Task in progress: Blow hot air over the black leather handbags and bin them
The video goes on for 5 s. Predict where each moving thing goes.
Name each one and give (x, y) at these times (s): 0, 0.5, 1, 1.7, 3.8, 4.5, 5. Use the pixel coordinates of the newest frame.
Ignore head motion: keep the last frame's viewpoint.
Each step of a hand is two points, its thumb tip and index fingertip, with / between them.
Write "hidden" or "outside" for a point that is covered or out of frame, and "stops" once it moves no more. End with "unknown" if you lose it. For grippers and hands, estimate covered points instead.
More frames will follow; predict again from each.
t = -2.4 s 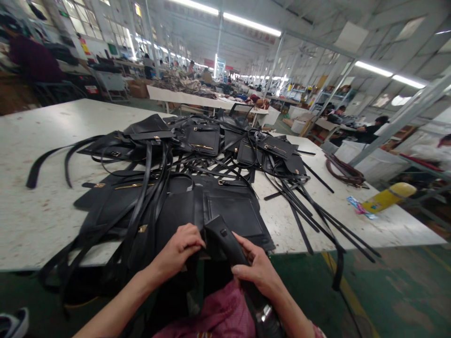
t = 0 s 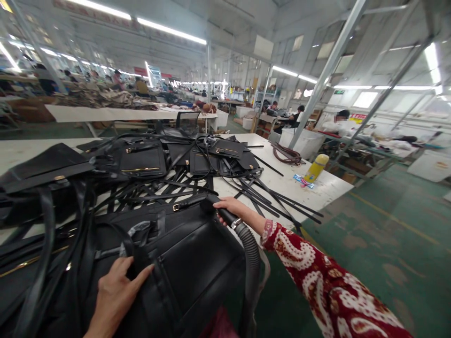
black nozzle tool with grey hose: (221, 210) (216, 214) (256, 216) (253, 243) (200, 226) (202, 216) (182, 240)
black leather handbag panel with straps: hidden (156, 287) (148, 283) (138, 277) (132, 292) (133, 302) (124, 313)
right hand: (214, 208)/(215, 209) (210, 212)/(211, 211) (247, 218)/(248, 202) (249, 246)/(247, 238) (193, 222)/(197, 219) (195, 216)/(198, 217) (172, 245)/(173, 232)

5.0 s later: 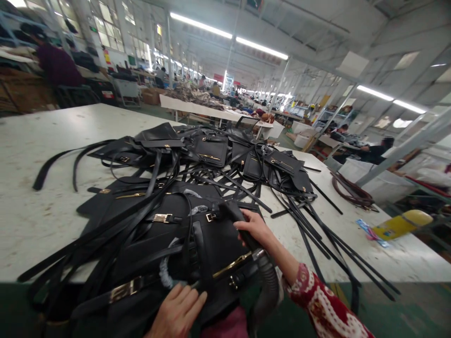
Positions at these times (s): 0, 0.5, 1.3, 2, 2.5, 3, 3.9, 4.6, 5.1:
black nozzle tool with grey hose: (241, 224) (194, 221) (247, 316) (236, 303) (283, 262) (255, 258) (351, 272) (300, 283) (238, 300)
black leather handbag panel with straps: (192, 255) (179, 265) (194, 242) (194, 238) (192, 239) (192, 239) hidden (193, 265) (208, 274)
left hand: (196, 306)/(209, 297) (199, 305)/(208, 297) (191, 275)/(195, 271) (194, 275)/(192, 275) (195, 280)/(201, 279) (195, 280)/(200, 283) unknown
right hand: (235, 225)/(234, 215) (185, 227)/(188, 222) outside/(236, 297) outside/(227, 290) (278, 260)/(273, 249) (249, 265)/(240, 242) (344, 274)/(336, 240) (299, 302)/(298, 263) outside/(237, 282)

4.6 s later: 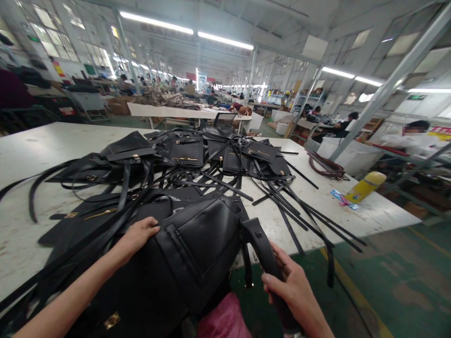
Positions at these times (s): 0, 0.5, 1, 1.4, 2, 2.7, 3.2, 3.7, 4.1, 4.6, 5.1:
black nozzle tool with grey hose: (268, 260) (213, 289) (259, 258) (273, 236) (277, 232) (268, 227) (252, 211) (247, 216) (310, 265) (297, 300) (268, 243)
black leather handbag panel with straps: (173, 268) (188, 273) (194, 271) (201, 263) (209, 262) (206, 263) (205, 263) (197, 277) (201, 276) (192, 278) (191, 273)
left hand: (162, 228)/(158, 230) (176, 239)/(171, 240) (187, 239)/(184, 239) (197, 237)/(196, 227) (242, 236)/(236, 217) (242, 237)/(235, 216) (243, 236)/(236, 227) (244, 236)/(238, 224) (243, 233)/(240, 221) (216, 237)/(221, 220) (210, 232)/(207, 231)
right hand: (265, 276)/(268, 243) (218, 327)/(212, 273) (253, 269)/(251, 242) (266, 236)/(265, 231) (274, 235)/(269, 230) (264, 224)/(262, 223) (247, 210)/(247, 209) (244, 214)/(242, 208) (305, 273)/(295, 242) (294, 312)/(289, 277) (263, 244)/(264, 228)

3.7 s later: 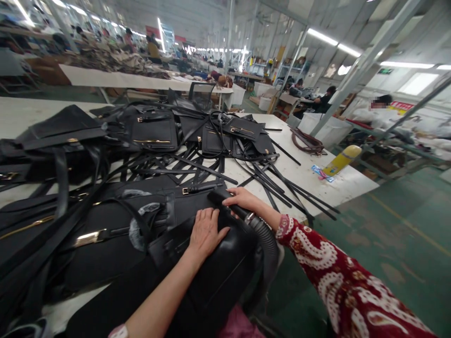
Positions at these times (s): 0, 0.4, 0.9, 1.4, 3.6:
black nozzle tool with grey hose: (230, 206) (299, 254) (283, 284) (254, 233) (205, 276)
black leather handbag panel with straps: (176, 282) (180, 278) (171, 282) (168, 278) (176, 260)
left hand: (228, 226)/(221, 214) (227, 223)/(223, 210) (196, 233)/(201, 212) (187, 229)/(185, 228) (175, 210)/(172, 214)
right hand: (226, 204)/(224, 197) (294, 265)/(283, 230) (281, 298)/(275, 261) (249, 236)/(248, 217) (206, 307)/(198, 259)

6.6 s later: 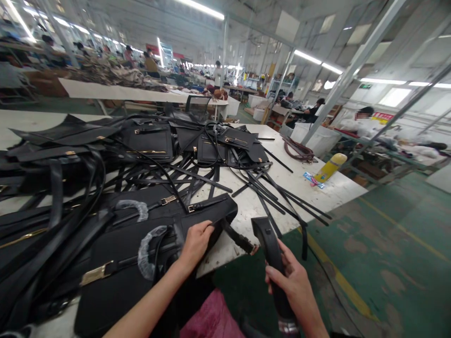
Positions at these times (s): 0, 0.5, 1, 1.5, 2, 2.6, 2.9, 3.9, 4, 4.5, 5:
black nozzle tool with grey hose: (272, 254) (281, 266) (260, 227) (241, 191) (225, 201) (172, 221) (180, 217) (198, 221) (208, 233) (204, 293) (198, 333)
black leather handbag panel with straps: (163, 255) (175, 249) (174, 250) (169, 252) (165, 261) (155, 270) (156, 272) (164, 255) (166, 245) (162, 250) (167, 251)
left hand: (215, 230)/(218, 233) (232, 251)/(241, 237) (230, 258)/(242, 247) (230, 259)/(241, 249) (234, 274)/(239, 254) (170, 270)/(176, 258) (169, 270)/(175, 258) (169, 251)/(176, 244) (169, 249)/(177, 239) (148, 260)/(172, 245) (149, 260)/(171, 247)
right hand: (267, 265)/(275, 240) (278, 274)/(276, 246) (254, 226)/(250, 214) (235, 186)/(236, 185) (218, 202)/(218, 194) (162, 222)/(161, 218) (167, 222)/(165, 217) (184, 223)/(187, 204) (199, 238)/(197, 218) (201, 317)/(189, 277) outside/(173, 313)

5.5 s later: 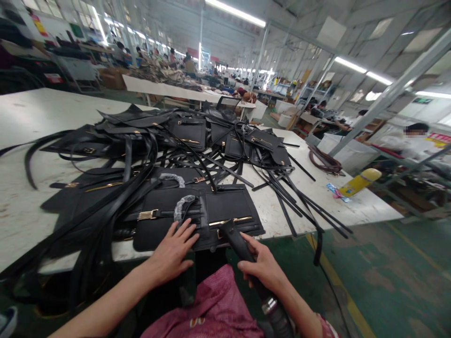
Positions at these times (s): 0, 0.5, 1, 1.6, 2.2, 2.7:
black nozzle tool with grey hose: (245, 256) (274, 261) (324, 263) (268, 240) (263, 230) (249, 220)
black leather handbag panel with straps: (197, 218) (199, 222) (212, 205) (204, 214) stops
left hand: (188, 253)/(200, 234) (202, 232)/(203, 237) (197, 194)/(197, 194) (224, 236)/(229, 221) (222, 236)/(224, 221) (219, 241)/(225, 225)
right hand: (239, 267)/(238, 234) (273, 279)/(274, 244) (318, 280)/(323, 248) (263, 242)/(257, 226) (258, 230)/(253, 217) (246, 219)/(241, 215)

